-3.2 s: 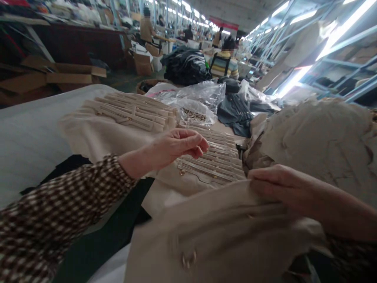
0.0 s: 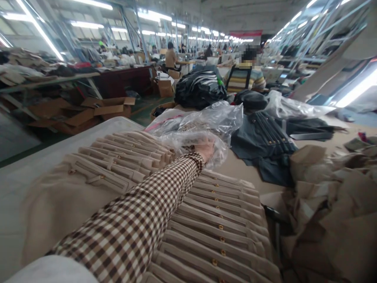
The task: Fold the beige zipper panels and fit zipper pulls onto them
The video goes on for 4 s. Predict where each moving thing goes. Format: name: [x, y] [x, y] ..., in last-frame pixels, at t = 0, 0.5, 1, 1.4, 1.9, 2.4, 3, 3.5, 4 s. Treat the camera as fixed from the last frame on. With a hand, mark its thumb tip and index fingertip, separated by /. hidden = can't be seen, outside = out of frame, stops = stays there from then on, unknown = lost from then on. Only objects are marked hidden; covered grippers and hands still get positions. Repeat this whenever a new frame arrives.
handful of zipper pulls: hidden hidden [201, 154] [198, 155] [200, 162] [204, 169] stops
left hand: [217, 149]/[214, 144] [213, 132]/[210, 132] [211, 145]/[205, 150] [202, 132]/[198, 145] [208, 151]/[207, 155] [219, 163]/[213, 166] [219, 159]/[214, 163] [214, 159]/[214, 163] [215, 160]/[211, 164]

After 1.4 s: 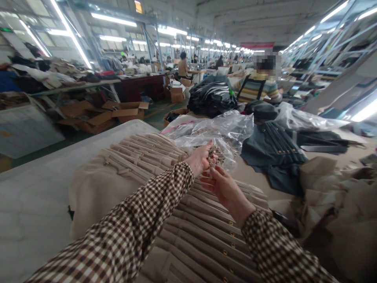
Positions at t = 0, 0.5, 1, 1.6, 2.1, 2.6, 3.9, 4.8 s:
handful of zipper pulls: [212, 157] [213, 164] [217, 171] [216, 170] [217, 169] [217, 169] [217, 169] [221, 176]
left hand: [216, 138]/[212, 149] [222, 155]/[220, 158] [231, 166]/[225, 168] [230, 163]/[226, 166] [226, 163]/[226, 166] [227, 163]/[223, 166] [224, 167]/[219, 169] [227, 172]/[222, 174]
right hand: [209, 168]/[210, 167] [224, 166]/[226, 172] [224, 166]/[226, 167] [229, 158]/[231, 159] [224, 161]/[226, 158] [227, 170]/[228, 169] [235, 182]/[224, 172] [237, 180]/[235, 181]

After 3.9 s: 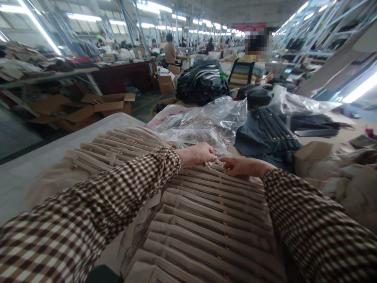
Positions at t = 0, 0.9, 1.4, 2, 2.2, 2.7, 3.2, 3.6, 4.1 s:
handful of zipper pulls: [209, 164] [213, 170] [213, 171] [210, 170] [208, 166] [210, 171] [207, 175] [207, 173] [206, 166]
left hand: [216, 160]/[211, 163] [219, 165]/[214, 169] [219, 165]/[215, 170] [214, 164]/[212, 167] [214, 161]/[210, 166] [218, 166]/[212, 170] [214, 173]/[210, 174] [215, 171]/[213, 170] [214, 164]/[212, 166]
right hand: [228, 176]/[216, 165] [230, 174]/[229, 175] [230, 174]/[221, 171] [227, 173]/[226, 176] [224, 166]/[221, 165] [219, 164]/[224, 169] [225, 175]/[223, 178] [223, 175]/[220, 176] [215, 168]/[215, 169]

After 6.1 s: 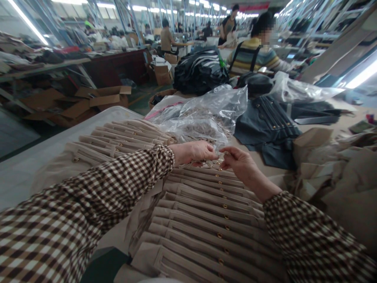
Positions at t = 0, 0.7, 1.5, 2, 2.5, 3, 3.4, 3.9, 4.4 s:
handful of zipper pulls: [207, 164] [202, 163] [206, 173] [207, 173] [205, 175] [197, 163] [198, 163] [206, 165] [209, 166]
left hand: [221, 160]/[212, 159] [226, 165]/[220, 166] [215, 172]/[210, 173] [212, 173]/[209, 175] [208, 172]/[208, 175] [199, 160]/[197, 163] [204, 159]/[202, 163] [214, 162]/[211, 165] [216, 164]/[214, 168]
right hand: [221, 156]/[219, 153] [223, 156]/[223, 155] [222, 172]/[217, 174] [226, 175]/[220, 179] [221, 174]/[219, 179] [212, 166]/[210, 169] [211, 163]/[208, 164] [220, 165]/[219, 168] [222, 164]/[221, 168]

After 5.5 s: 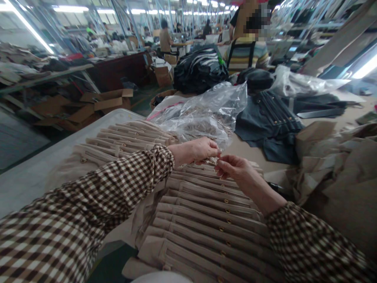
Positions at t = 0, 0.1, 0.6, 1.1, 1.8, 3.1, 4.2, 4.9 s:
handful of zipper pulls: [209, 161] [209, 162] [208, 163] [211, 178] [204, 178] [207, 182] [210, 185] [209, 176]
beige zipper pull: [219, 160] [215, 161] [222, 163] [223, 175] [219, 174] hidden hidden hidden
left hand: [221, 155]/[218, 159] [223, 153]/[220, 158] [220, 154]/[218, 159] [218, 174]/[214, 179] [211, 172]/[208, 175] [243, 176]/[230, 178] [215, 179]/[213, 185] [223, 166]/[219, 174]
right hand: [216, 161]/[218, 167] [216, 161]/[219, 165] [224, 167]/[226, 164] [229, 178]/[225, 181] [228, 177]/[226, 182] [233, 172]/[223, 167] [230, 186]/[224, 188] [218, 180]/[218, 179]

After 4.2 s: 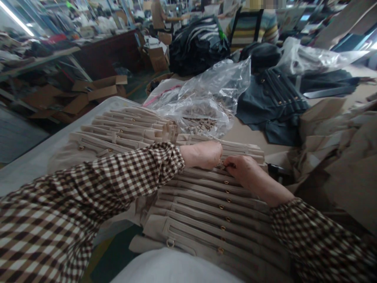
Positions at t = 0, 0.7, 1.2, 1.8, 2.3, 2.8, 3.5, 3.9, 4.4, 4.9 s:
handful of zipper pulls: [210, 167] [209, 158] [210, 164] [216, 174] [214, 175] [206, 164] [213, 178] [217, 182] [214, 182] [211, 179]
beige zipper pull: hidden [221, 150] [226, 156] [227, 172] [226, 169] hidden hidden hidden hidden hidden
beige zipper pull: hidden hidden hidden hidden hidden [222, 159] [229, 173] [227, 179] [224, 176] [221, 173]
left hand: [215, 162]/[213, 168] [223, 148]/[219, 155] [230, 156]/[220, 162] [224, 169]/[218, 172] [222, 166]/[216, 169] [234, 152]/[219, 158] [228, 174]/[224, 180] [223, 177]/[219, 181] [219, 176]/[214, 179] [214, 174]/[211, 177]
right hand: [230, 168]/[225, 171] [218, 162]/[218, 161] [226, 158]/[230, 161] [234, 174]/[229, 177] [232, 173]/[228, 174] [224, 167]/[222, 162] [229, 176]/[231, 175] [234, 181]/[228, 184] [232, 181]/[227, 182] [234, 180]/[229, 181]

